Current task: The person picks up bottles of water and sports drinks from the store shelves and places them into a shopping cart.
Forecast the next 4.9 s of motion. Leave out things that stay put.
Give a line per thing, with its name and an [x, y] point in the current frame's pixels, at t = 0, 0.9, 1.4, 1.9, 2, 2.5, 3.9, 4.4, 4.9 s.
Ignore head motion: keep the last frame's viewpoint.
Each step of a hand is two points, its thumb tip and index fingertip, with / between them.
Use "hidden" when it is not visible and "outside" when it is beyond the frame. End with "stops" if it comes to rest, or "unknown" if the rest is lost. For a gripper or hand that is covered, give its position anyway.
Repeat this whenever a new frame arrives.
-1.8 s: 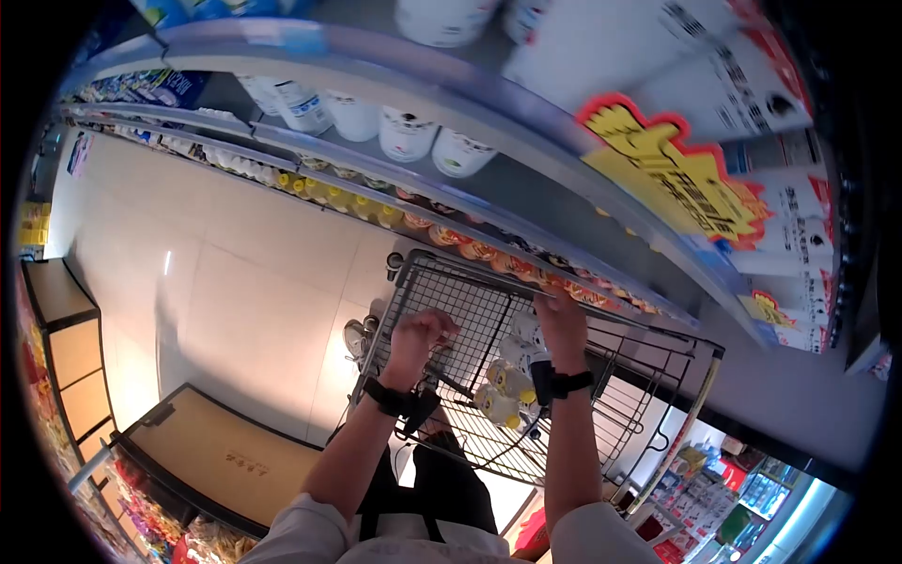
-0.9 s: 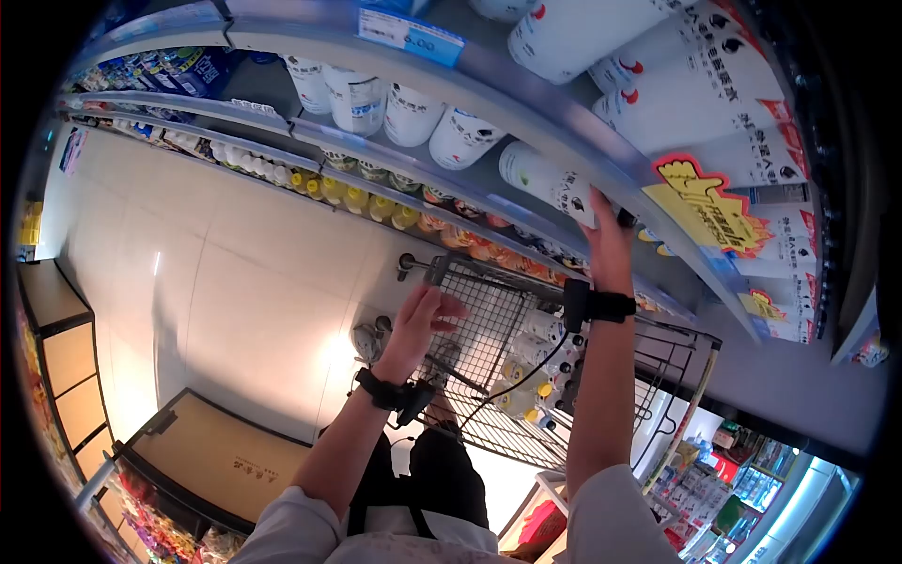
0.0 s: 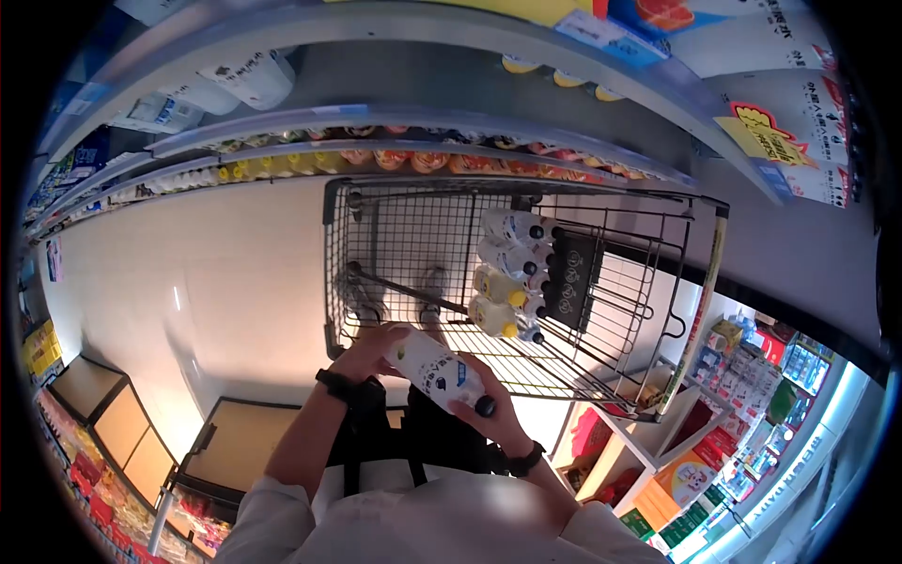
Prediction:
white bottle with black cap: [440, 374] [466, 321] stops
white bottle with black cap: [254, 78] [254, 78] [254, 78] [257, 75] [257, 74] [322, 71] [468, 294] stops
left hand: [403, 321]/[411, 328] [458, 333]/[455, 330] [362, 250]/[372, 244] [211, 131]/[185, 88] [213, 125]/[186, 80] [284, 146]/[270, 82] [465, 301]/[468, 298] [435, 293]/[439, 294] [362, 287]/[376, 288]
right hand: [449, 399]/[463, 356] [470, 341]/[467, 312] [447, 308]/[454, 292] [203, 70]/[230, 41] [200, 70]/[226, 42] [329, 56]/[348, 40] [472, 310]/[474, 280] [474, 305]/[476, 274] [455, 289]/[459, 265]

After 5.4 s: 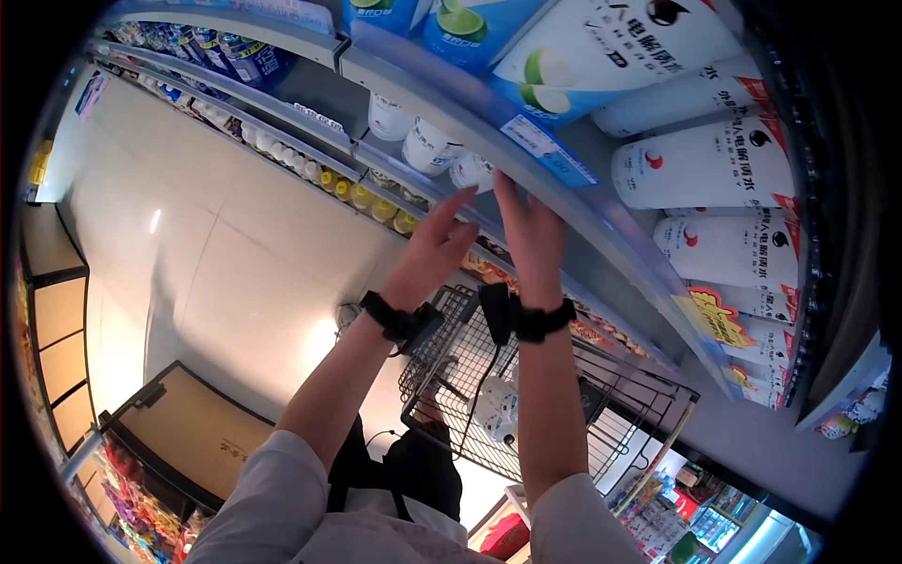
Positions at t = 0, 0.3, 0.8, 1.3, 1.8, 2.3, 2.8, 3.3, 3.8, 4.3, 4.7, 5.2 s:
white bottle with black cap: [475, 172] [489, 175] [527, 219] [541, 383] [541, 387] [518, 378] stops
white bottle with black cap: [431, 147] [431, 147] [431, 147] [431, 147] [431, 147] [431, 147] [431, 147] [434, 145] [485, 182] [493, 328] [532, 400] [527, 355]
left hand: [474, 224]/[476, 195] [486, 211]/[474, 153] [519, 277]/[523, 217] [534, 390]/[535, 360] [543, 387]/[535, 376] [514, 385]/[518, 378] [459, 325]/[469, 326] [405, 169]/[407, 126] [446, 228]/[467, 182] [483, 307]/[480, 274] [529, 388]/[525, 375] [536, 360]/[535, 351]
right hand: [501, 178]/[511, 165] [504, 156]/[520, 144] [553, 247]/[571, 223] [575, 409]/[586, 388] [552, 392]/[565, 381] [530, 382]/[547, 373] [551, 367]/[560, 356] [433, 123]/[448, 111] [506, 197]/[525, 175] [565, 374]/[572, 342] [577, 416]/[583, 403] [552, 364]/[566, 350]

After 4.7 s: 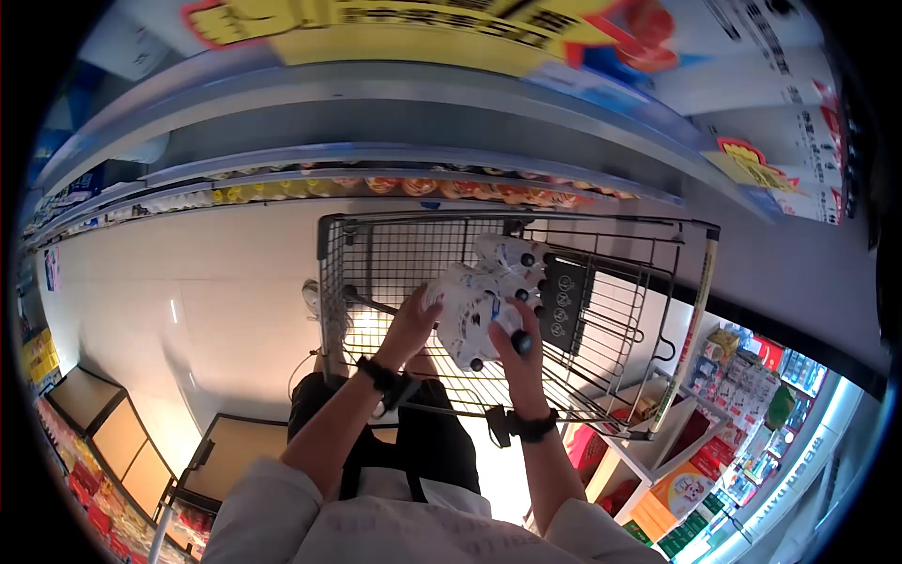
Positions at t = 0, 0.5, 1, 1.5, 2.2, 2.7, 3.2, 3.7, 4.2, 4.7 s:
white bottle with black cap: [476, 309] [480, 254] [471, 259] stops
white bottle with black cap: [136, 151] [136, 151] [136, 151] [136, 151] [136, 158] [199, 225] [449, 389] [432, 346] [429, 346] [359, 324]
left hand: [434, 300]/[432, 285] [466, 258]/[467, 247] [419, 277]/[424, 271] [140, 234]/[134, 216] [120, 215]/[97, 182] [136, 253]/[128, 221] [401, 345]/[411, 342] [433, 345]/[431, 333] [415, 351]/[411, 349] [375, 400]/[378, 377]
right hand: [493, 322]/[506, 298] [475, 256]/[491, 231] [473, 263]/[488, 236] [193, 241]/[199, 203] [105, 186]/[125, 142] [183, 228]/[210, 201] [440, 420]/[455, 366] [426, 362]/[428, 334] [430, 360]/[432, 340] [481, 383]/[486, 385]

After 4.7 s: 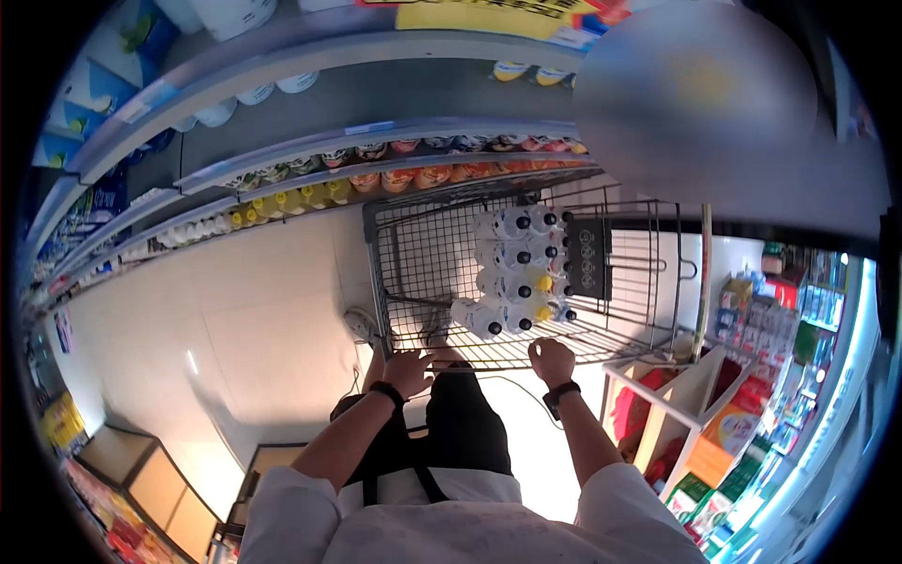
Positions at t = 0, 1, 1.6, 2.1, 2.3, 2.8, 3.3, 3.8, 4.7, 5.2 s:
wire shopping cart: [536, 275] [501, 282] [422, 295] [369, 310] [345, 316] [321, 316] [317, 306] [307, 307] [314, 302] [314, 302]
blue sports drink bottle: [87, 210] [87, 210] [87, 210] [87, 210] [87, 210] [87, 210] [87, 210] [87, 210] [93, 215] [138, 331]
left hand: [433, 374]/[432, 352] [365, 375]/[374, 356] [300, 390]/[301, 384] [269, 408]/[272, 400] [244, 410]/[246, 403] [220, 398]/[221, 393] [204, 386]/[207, 379] [216, 385]/[219, 381] [161, 369]/[165, 354] [105, 323]/[116, 307]
right hand: [531, 337]/[535, 339] [477, 358]/[483, 363] [397, 376]/[407, 379] [345, 398]/[357, 402] [315, 405]/[329, 408] [286, 399]/[300, 405] [271, 391]/[286, 396] [231, 358]/[239, 358] [74, 246]/[73, 210] [106, 378]/[112, 343]

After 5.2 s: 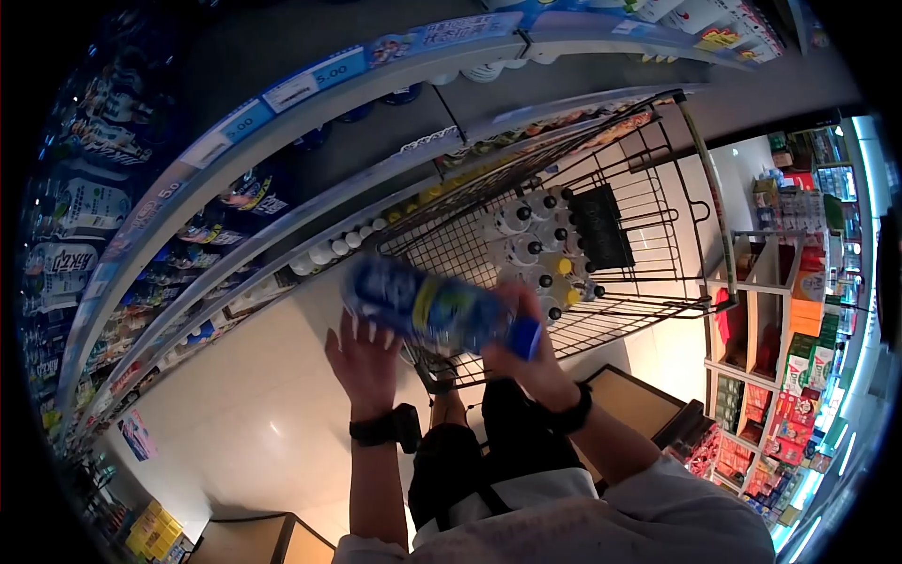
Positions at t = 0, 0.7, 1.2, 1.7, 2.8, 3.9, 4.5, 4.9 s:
blue sports drink bottle: [434, 310] [499, 286] stops
blue sports drink bottle: [255, 195] [255, 195] [255, 195] [254, 204] [409, 325] [476, 271] [487, 261] [487, 261]
left hand: [358, 326]/[371, 300] [486, 290]/[497, 291] [463, 336]/[467, 331] [254, 252]/[227, 230] [357, 342]/[345, 310] [469, 268]/[470, 277] [337, 300]/[348, 290] [201, 267]/[188, 243]
right hand: [475, 354]/[491, 290] [495, 303]/[492, 273] [500, 304]/[498, 273] [214, 202]/[232, 175] [446, 359]/[443, 284] [497, 262]/[493, 242] [433, 271]/[431, 242] [170, 250]/[174, 212]

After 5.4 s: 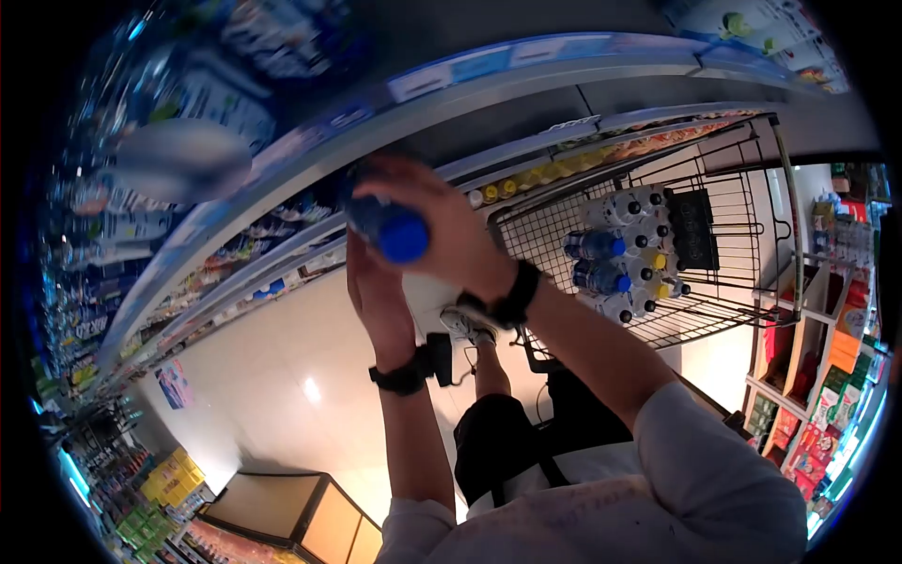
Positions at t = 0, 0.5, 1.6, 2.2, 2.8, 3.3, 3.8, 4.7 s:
wire shopping cart: [641, 247] [641, 247] [623, 261] [622, 242] [611, 259] [592, 273] stops
blue sports drink bottle: [381, 219] [615, 285] [622, 211] [513, 247] [513, 247] [513, 247] [513, 247] hidden
blue sports drink bottle: [295, 209] [295, 209] [295, 209] [295, 209] [279, 217] [483, 331] [512, 343] [414, 398]
left hand: [366, 247]/[357, 214] [570, 288]/[567, 268] [533, 370]/[534, 354] [517, 373]/[518, 364] [483, 382]/[483, 372] [456, 322]/[467, 312] [509, 354]/[512, 326] [295, 326]/[298, 303]
right hand: [380, 247]/[365, 187] [603, 328]/[610, 280] [615, 240]/[621, 214] [461, 320]/[461, 294] [289, 221]/[277, 191] [494, 348]/[497, 322] [515, 347]/[509, 341] [277, 243]/[279, 211]

